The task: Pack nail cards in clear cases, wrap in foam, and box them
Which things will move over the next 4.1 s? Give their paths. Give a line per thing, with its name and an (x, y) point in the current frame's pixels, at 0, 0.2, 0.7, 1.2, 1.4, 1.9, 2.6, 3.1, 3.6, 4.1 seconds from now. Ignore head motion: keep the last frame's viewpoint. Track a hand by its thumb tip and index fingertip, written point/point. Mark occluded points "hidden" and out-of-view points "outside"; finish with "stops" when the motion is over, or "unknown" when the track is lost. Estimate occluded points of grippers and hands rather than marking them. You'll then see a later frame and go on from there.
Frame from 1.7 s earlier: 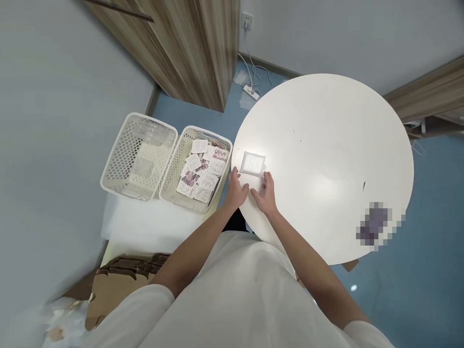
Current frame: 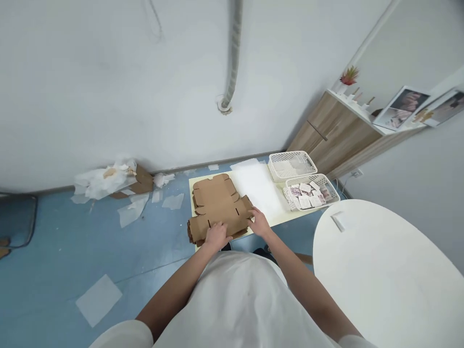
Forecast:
flat brown cardboard box blank: (220, 205) (220, 205) (220, 201) (224, 204) (229, 208) (264, 212) (357, 298) (373, 297) (371, 295) (366, 288)
left hand: (230, 236)/(228, 229) (227, 232)/(226, 234) (217, 227)/(221, 225) (222, 229)/(221, 222) (211, 223)/(203, 211) (240, 223)/(239, 208) (336, 268)/(335, 255) (355, 262)/(352, 255) (334, 301)/(348, 295) (337, 287)/(354, 285)
right hand: (250, 220)/(247, 211) (248, 222)/(244, 211) (241, 218)/(242, 212) (255, 213)/(251, 205) (267, 212)/(263, 203) (302, 245)/(298, 234) outside outside outside/(401, 347) (399, 319)/(396, 315)

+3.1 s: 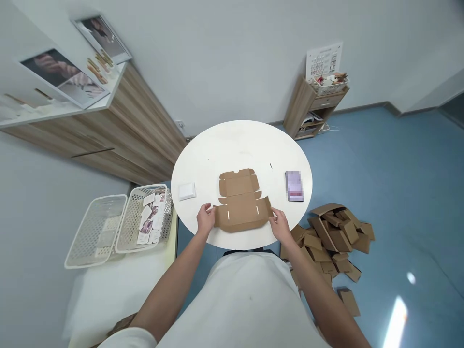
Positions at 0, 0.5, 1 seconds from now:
left hand: (214, 209)/(211, 205) (239, 240)/(237, 222) (232, 227)/(234, 210)
right hand: (271, 218)/(269, 209) (265, 206)/(266, 199) (256, 185)/(257, 182)

